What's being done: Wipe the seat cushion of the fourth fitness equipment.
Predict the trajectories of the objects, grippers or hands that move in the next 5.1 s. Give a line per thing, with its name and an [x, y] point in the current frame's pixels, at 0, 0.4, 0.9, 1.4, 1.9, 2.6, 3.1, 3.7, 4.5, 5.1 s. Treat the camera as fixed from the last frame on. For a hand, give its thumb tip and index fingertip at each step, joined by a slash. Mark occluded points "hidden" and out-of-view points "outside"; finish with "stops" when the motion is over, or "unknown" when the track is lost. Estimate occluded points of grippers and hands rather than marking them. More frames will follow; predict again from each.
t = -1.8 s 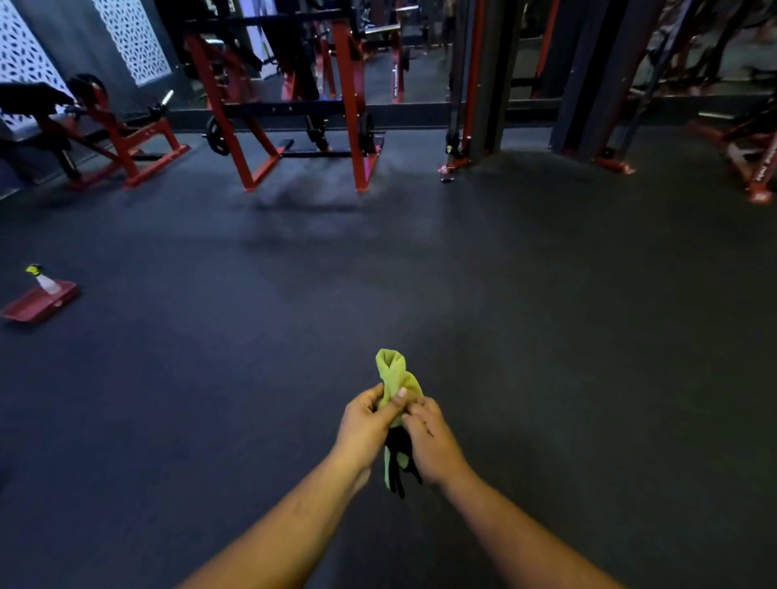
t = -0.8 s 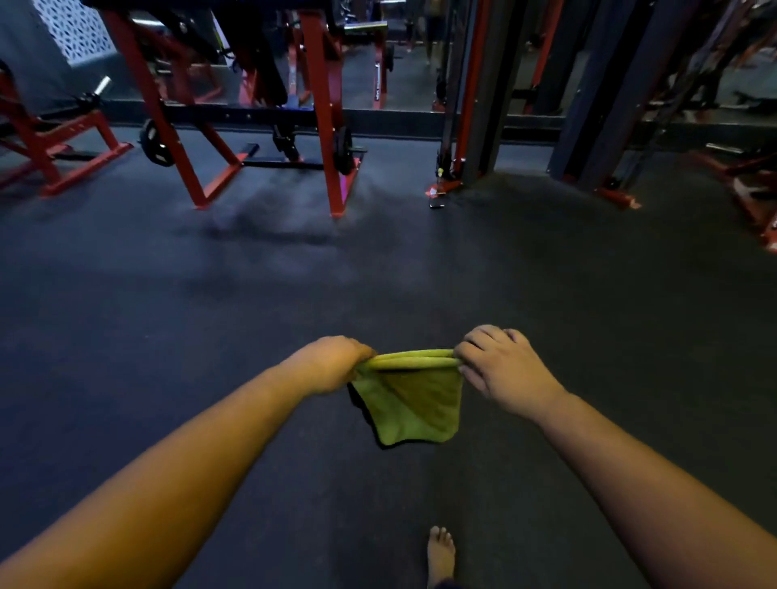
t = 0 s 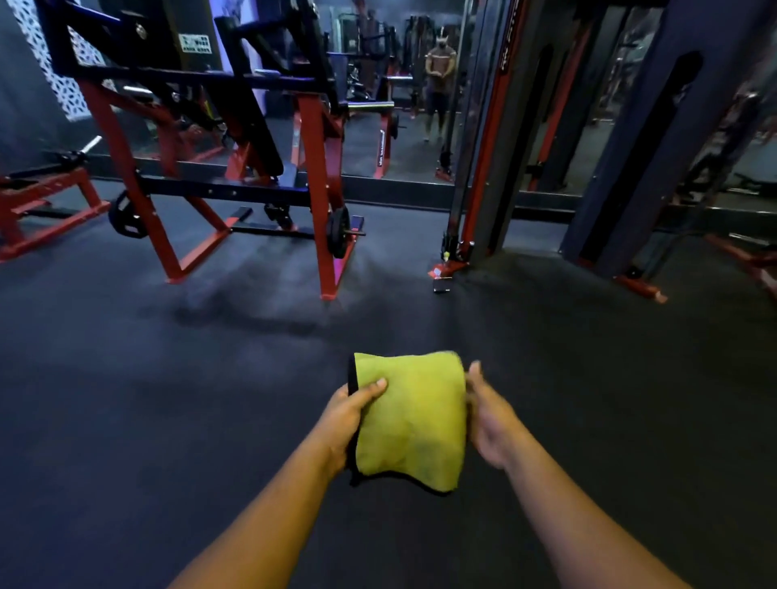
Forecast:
lime green cleaning cloth: [410, 419] [425, 324] [431, 243] [419, 202] [432, 168] [426, 133] [428, 130] [418, 129] [392, 126] [353, 119]
left hand: [387, 391]/[391, 389] [409, 308]/[406, 308] [426, 240]/[398, 222] [406, 203]/[400, 187] [423, 166]/[417, 158] [415, 119]/[414, 126] [421, 122]/[410, 122] [411, 127]/[411, 126] [385, 126]/[382, 128] [345, 119]/[343, 118]
right hand: [462, 367]/[443, 381] [449, 313]/[461, 304] [444, 235]/[450, 226] [433, 197]/[437, 188] [443, 165]/[446, 158] [436, 128]/[438, 123] [438, 128]/[442, 122] [424, 126]/[425, 125] [391, 119]/[390, 119] [354, 114]/[350, 113]

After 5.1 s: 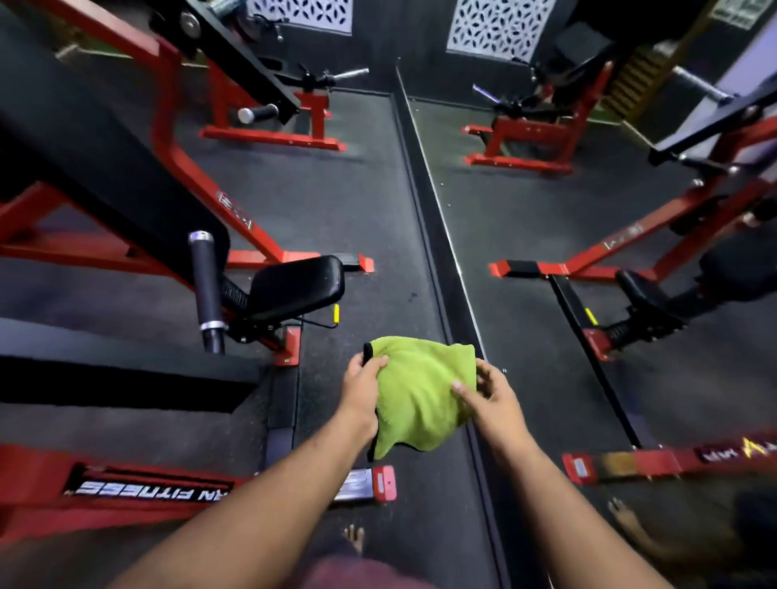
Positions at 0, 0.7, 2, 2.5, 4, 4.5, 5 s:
lime green cleaning cloth: [420, 392] [404, 251] [311, 270] [304, 266] [288, 266] [256, 306] [254, 300]
left hand: [390, 362]/[387, 355] [383, 248]/[374, 247] [304, 283]/[289, 299] [306, 295]/[288, 302] stops
right hand: [454, 387]/[468, 364] [419, 233]/[416, 217] [302, 278]/[287, 274] [303, 281]/[286, 273] [292, 281]/[272, 273] [265, 318]/[245, 325] [268, 310]/[248, 315]

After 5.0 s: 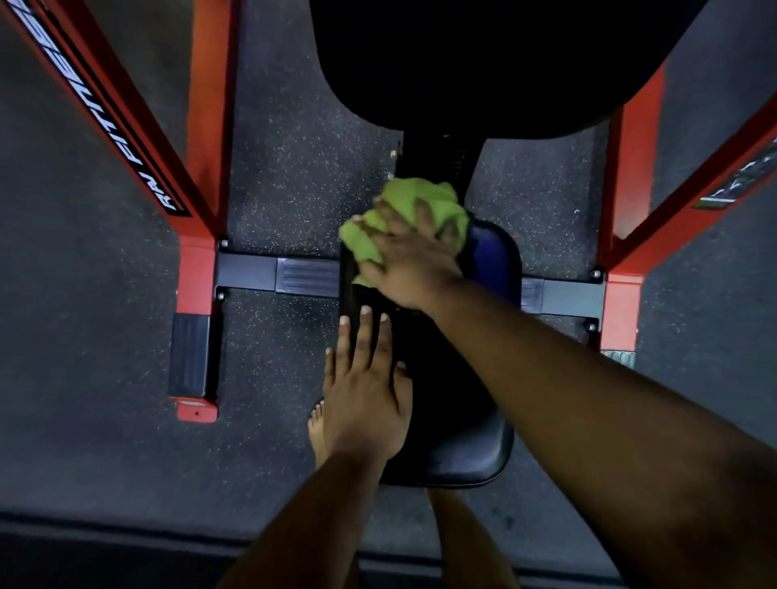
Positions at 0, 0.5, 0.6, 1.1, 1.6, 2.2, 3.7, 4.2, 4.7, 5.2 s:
lime green cleaning cloth: [404, 228] [490, 333] [482, 269] [485, 301] [487, 337] [432, 277] [471, 429] [507, 432] [481, 414] [427, 371]
left hand: [395, 364]/[381, 316] [395, 364]/[380, 317] [396, 365]/[382, 316] [393, 365]/[380, 319] [393, 364]/[381, 317] [386, 366]/[355, 311] [339, 474]/[315, 421] [354, 456]/[321, 401] [386, 417]/[334, 375] [403, 418]/[327, 382]
right hand: [363, 264]/[364, 217] [440, 354]/[453, 298] [428, 280]/[441, 231] [445, 306]/[457, 262] [442, 341]/[463, 285] [387, 304]/[393, 251] [459, 498]/[423, 425] [491, 502]/[464, 432] [444, 471]/[426, 396] [409, 425]/[377, 364]

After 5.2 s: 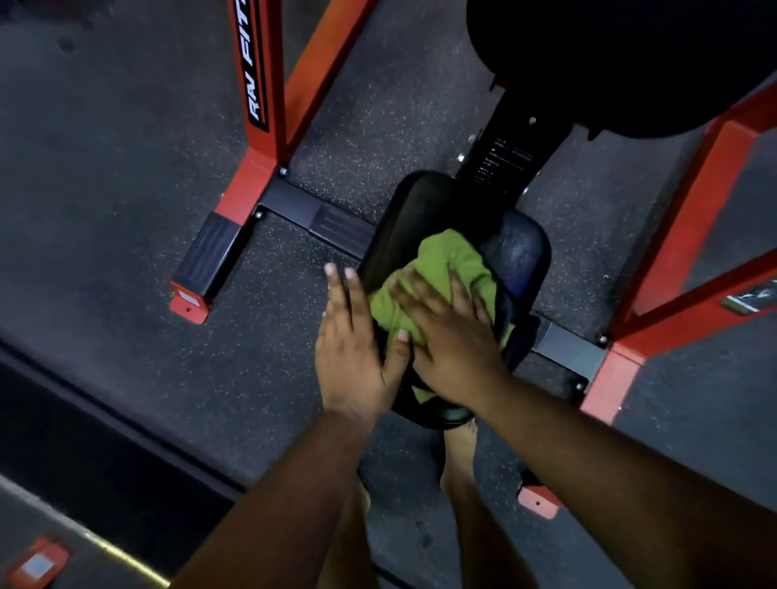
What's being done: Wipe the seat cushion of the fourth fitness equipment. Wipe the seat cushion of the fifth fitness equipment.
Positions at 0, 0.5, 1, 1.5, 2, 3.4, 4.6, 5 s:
lime green cleaning cloth: [437, 300] [408, 237] [474, 311] [671, 539] hidden hidden hidden hidden
left hand: [403, 322]/[349, 269] [414, 328]/[365, 275] [413, 321]/[361, 269] unknown
right hand: [403, 337]/[395, 280] [370, 253]/[364, 211] [433, 334]/[441, 288] unknown

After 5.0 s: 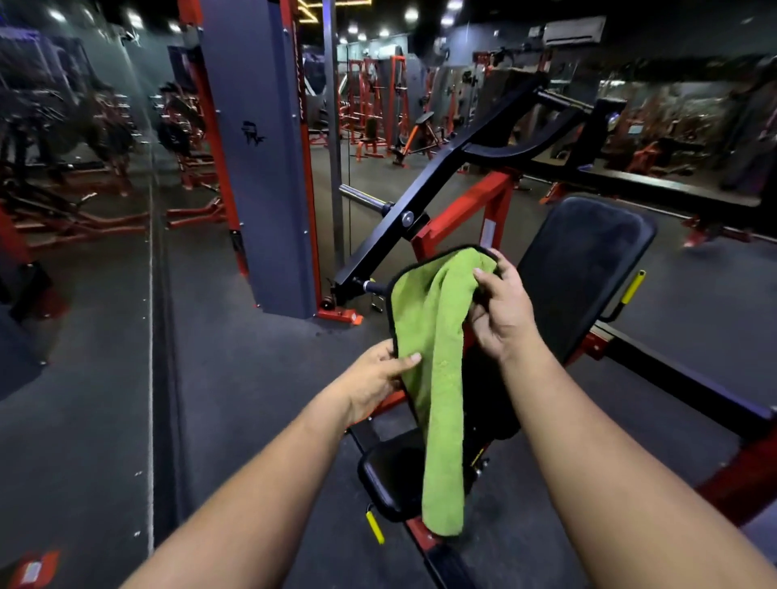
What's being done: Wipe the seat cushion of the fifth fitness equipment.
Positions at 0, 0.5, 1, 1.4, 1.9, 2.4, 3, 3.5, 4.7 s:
lime green cleaning cloth: [437, 352] [418, 395] [448, 351] [529, 293] [605, 226] [602, 212] [623, 219] [615, 236] [614, 221]
left hand: [419, 361]/[424, 351] [394, 364]/[389, 344] [430, 334]/[425, 312] [509, 269]/[501, 265] [575, 216]/[569, 211] [559, 211]/[563, 187] [568, 237]/[570, 204] [569, 236]/[571, 203] [542, 243]/[545, 214]
right hand: [474, 272]/[480, 256] [439, 378]/[446, 375] [485, 342]/[489, 329] [563, 270]/[579, 270] [591, 208]/[628, 206] [561, 218]/[585, 191] [590, 227]/[619, 199] [583, 252]/[615, 223] [585, 223]/[621, 191]

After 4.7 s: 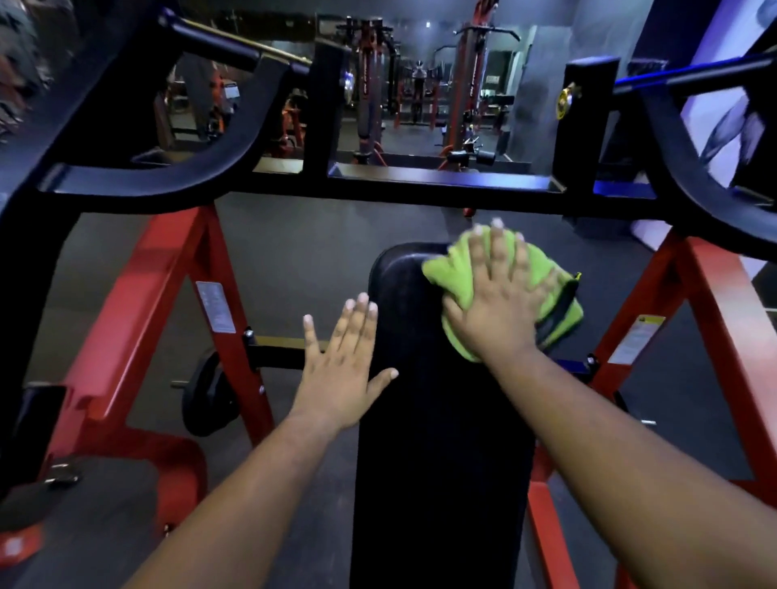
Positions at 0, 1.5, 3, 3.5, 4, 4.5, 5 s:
lime green cleaning cloth: [501, 289] [407, 441] [505, 371] [489, 459] [438, 459] [462, 505] outside
left hand: [393, 367]/[364, 304] [372, 447]/[333, 359] [433, 390]/[457, 326] [438, 398]/[466, 331] [433, 401]/[467, 344] [432, 437]/[476, 391] [440, 442]/[486, 401]
right hand: [445, 300]/[483, 230] [372, 482]/[359, 430] [469, 354]/[520, 320] [465, 429]/[528, 430] [419, 423]/[480, 433] [447, 468]/[503, 474] [482, 566]/outside

